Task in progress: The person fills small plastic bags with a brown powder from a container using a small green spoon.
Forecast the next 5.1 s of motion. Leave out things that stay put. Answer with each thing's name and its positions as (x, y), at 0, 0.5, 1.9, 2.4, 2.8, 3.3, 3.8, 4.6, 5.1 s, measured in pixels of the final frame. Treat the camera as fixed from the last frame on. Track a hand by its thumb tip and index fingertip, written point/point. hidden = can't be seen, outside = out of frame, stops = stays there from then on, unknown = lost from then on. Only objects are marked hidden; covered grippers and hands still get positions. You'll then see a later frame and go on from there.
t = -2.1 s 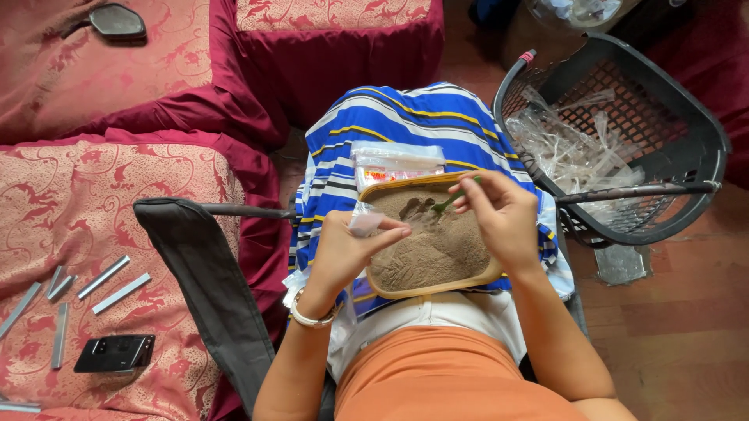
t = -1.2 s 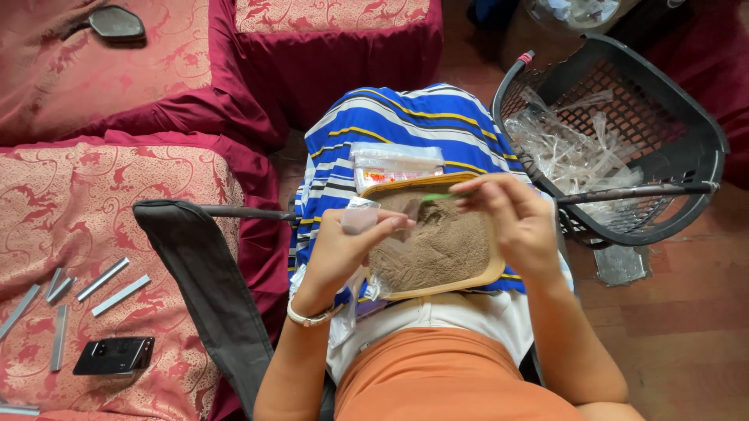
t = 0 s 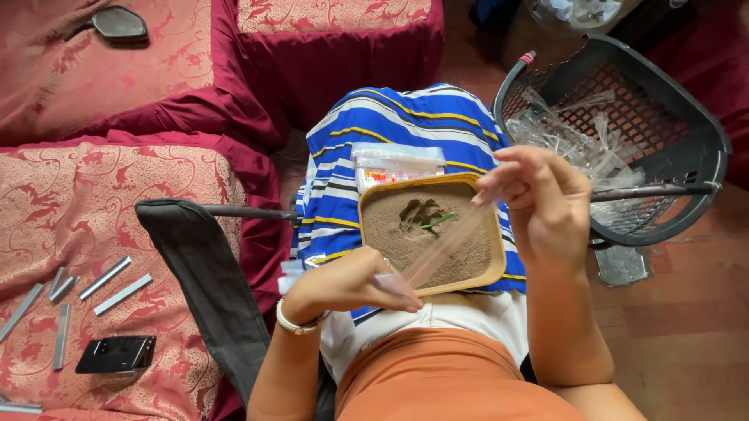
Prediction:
small green spoon: (437, 221) (437, 221) (437, 221) (437, 221) (437, 221) (437, 221) (436, 212) (464, 192) (461, 196)
bunch of small clear plastic bags: (391, 282) (382, 246) (386, 236) (387, 230) (387, 231) (378, 229) (358, 223) (367, 222) (368, 221)
clear plastic strip: (451, 240) (438, 230) (517, 175) hidden hidden hidden hidden hidden hidden
left hand: (416, 307)/(413, 307) (409, 276)/(404, 270) (427, 265)/(430, 245) (419, 243)/(429, 247) (428, 252)/(425, 256) (424, 255)/(423, 240) (402, 229)/(401, 221) (404, 236)/(400, 222) (405, 236)/(401, 222)
right hand: (531, 155)/(499, 152) (463, 195)/(431, 195) (544, 146)/(546, 161) (464, 207)/(474, 186) (423, 232)/(415, 238) (430, 240)/(430, 242) (450, 203)/(441, 194) (488, 170)/(484, 152) (486, 170)/(482, 153)

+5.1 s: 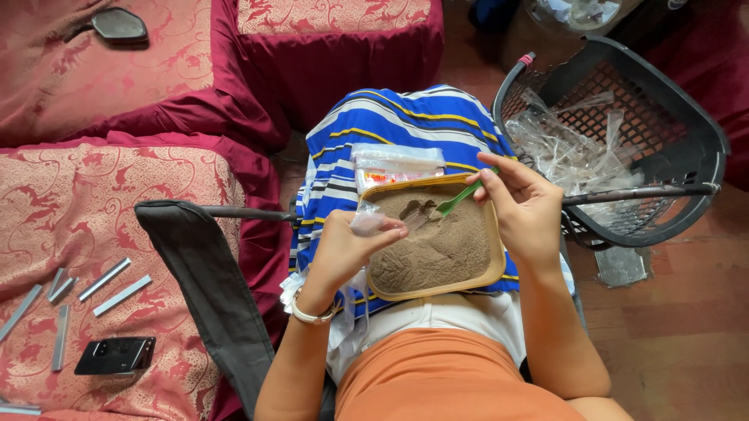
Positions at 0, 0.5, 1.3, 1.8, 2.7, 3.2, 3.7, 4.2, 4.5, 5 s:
small green spoon: (460, 196) (427, 216) hidden hidden hidden (442, 224) stops
bunch of small clear plastic bags: (367, 221) (372, 224) (357, 227) (380, 264) (309, 242) (321, 247) (320, 229) (347, 228) (365, 221) (359, 219)
clear plastic strip: hidden hidden hidden hidden (407, 270) (364, 274) (438, 219) (508, 167) (625, 119) hidden
left hand: (404, 236)/(400, 223) (408, 240)/(405, 223) (409, 247)/(401, 233) (417, 278)/(409, 289) (348, 257)/(363, 249) (352, 251)/(364, 254) (371, 236)/(357, 231) (383, 234)/(395, 231) (394, 223)/(414, 233) (407, 226)/(409, 227)
right hand: (484, 171)/(480, 154) (447, 201)/(437, 189) (408, 237)/(402, 221) (408, 246)/(385, 253) (399, 247)/(394, 272) (350, 257)/(355, 238) (349, 222)/(361, 221) (549, 132)/(552, 153) (569, 134)/(634, 107) (424, 235)/(426, 240)

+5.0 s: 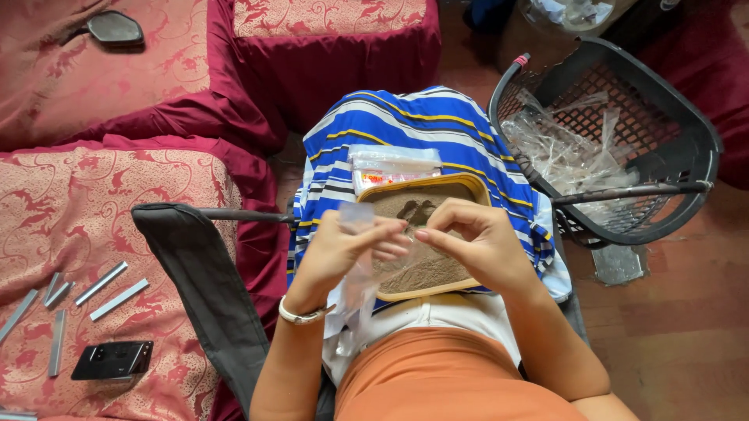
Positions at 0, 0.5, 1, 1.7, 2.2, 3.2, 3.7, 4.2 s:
small green spoon: (434, 226) (430, 227) (439, 204) (445, 194) (437, 188) (428, 223) stops
bunch of small clear plastic bags: (357, 220) (356, 226) (356, 223) (372, 228) (356, 219) (394, 281) (365, 274) (365, 241)
clear plastic strip: hidden hidden hidden hidden hidden hidden (439, 256) (399, 201)
left hand: (405, 227)/(407, 228) (396, 230)/(398, 220) (402, 229)/(399, 219) (413, 240)/(411, 225) (395, 218)/(400, 213) (431, 305)/(434, 307) (401, 309)/(413, 307) (400, 241)/(396, 268)
right hand: (421, 236)/(424, 241) (441, 228)/(443, 208) (455, 191)/(444, 183) (473, 170)/(462, 160) (493, 172)/(465, 178) (424, 252)/(394, 252) (487, 168)/(461, 175) (430, 207)/(399, 213)

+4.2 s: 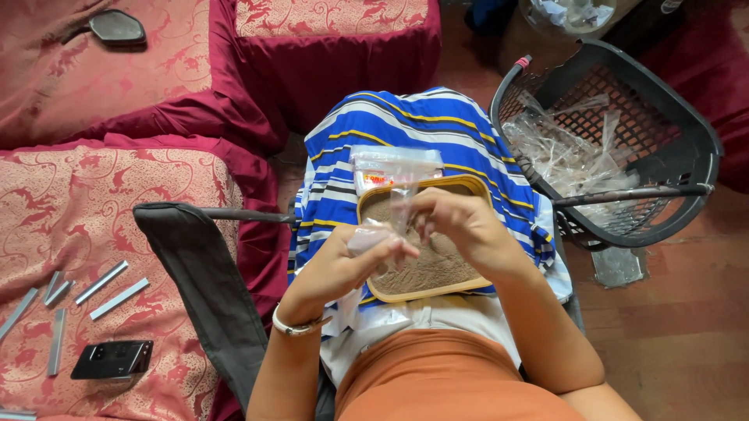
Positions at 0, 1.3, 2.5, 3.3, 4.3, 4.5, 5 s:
small green spoon: (431, 223) (431, 223) hidden (429, 219) (456, 189) (423, 228) (427, 228)
bunch of small clear plastic bags: (369, 241) (381, 239) (376, 237) (358, 222) (366, 221) (355, 220) (374, 241)
clear plastic strip: (403, 201) (518, 175) hidden hidden hidden hidden hidden
left hand: (403, 241)/(399, 268) (421, 260)/(422, 249) (418, 256)/(415, 247) (406, 235)/(404, 226) (417, 223)/(418, 215) (403, 211)/(408, 208) (429, 267)/(421, 237)
right hand: (433, 208)/(402, 213) (549, 146)/(553, 155) (418, 240)/(423, 246) (442, 198)/(433, 194) (520, 174)/(499, 177) (432, 220)/(424, 216) (431, 217)/(422, 212)

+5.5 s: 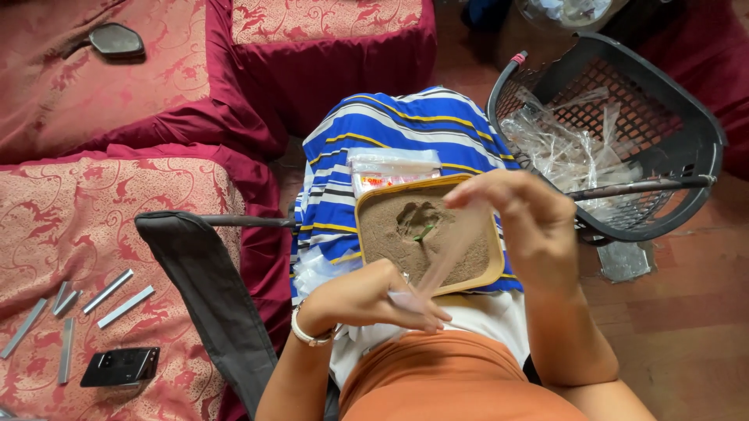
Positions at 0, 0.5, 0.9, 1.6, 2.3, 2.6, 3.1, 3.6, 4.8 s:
small green spoon: (426, 230) (426, 230) (426, 230) (426, 230) (426, 230) (426, 230) (426, 230) (424, 233) (431, 213)
bunch of small clear plastic bags: (406, 299) (385, 249) (383, 240) (383, 231) (388, 236) (389, 239) (355, 223) (348, 228) (369, 231)
clear plastic strip: (451, 249) (450, 257) (400, 200) (413, 224) (637, 123) (625, 79) hidden hidden hidden
left hand: (434, 330)/(443, 324) (418, 270)/(409, 280) (420, 248)/(415, 259) (428, 244)/(420, 241) (397, 240)/(415, 268) (422, 252)/(425, 265) (393, 213)/(404, 230) (389, 233)/(389, 226) (411, 236)/(409, 221)
right hand: (488, 184)/(452, 195) (457, 215)/(435, 233) (410, 261)/(412, 237) (423, 222)/(422, 227) (658, 134)/(661, 135) (445, 217)/(449, 198) (426, 245)/(421, 247) (430, 234)/(424, 214) (447, 198)/(434, 197)

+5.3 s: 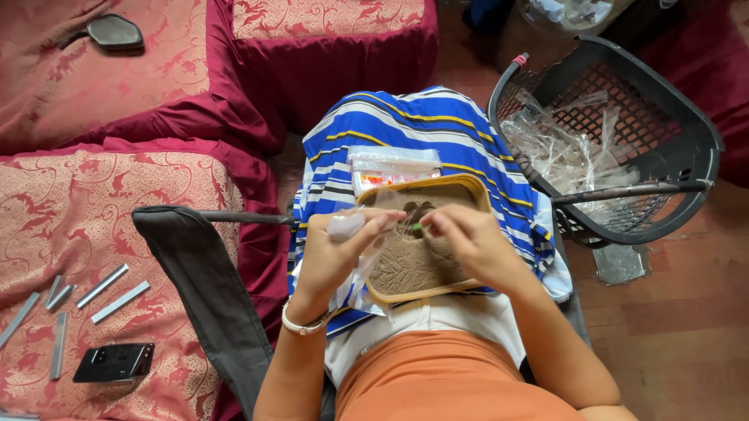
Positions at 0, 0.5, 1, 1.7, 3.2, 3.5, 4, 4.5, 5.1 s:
bunch of small clear plastic bags: (345, 226) (368, 242) (398, 291) (381, 249) (379, 243) (377, 233) (367, 235) (378, 232) (379, 237)
clear plastic strip: hidden hidden (449, 248) (452, 201) (408, 220) (403, 225) (511, 186) (598, 129) hidden
left hand: (394, 218)/(399, 210) (424, 262)/(416, 230) (434, 317)/(441, 318) (422, 269)/(408, 273) (417, 251)/(398, 269) (419, 246)/(403, 245) (408, 247)/(413, 246) (400, 233)/(424, 243) (418, 248)/(412, 266)
right hand: (437, 218)/(424, 224) (441, 205)/(422, 206) (485, 205)/(446, 204) (492, 176)/(478, 155) (403, 245)/(418, 242) (410, 225)/(409, 225) (543, 159)/(559, 175) (480, 189)/(488, 175) (422, 232)/(413, 237)

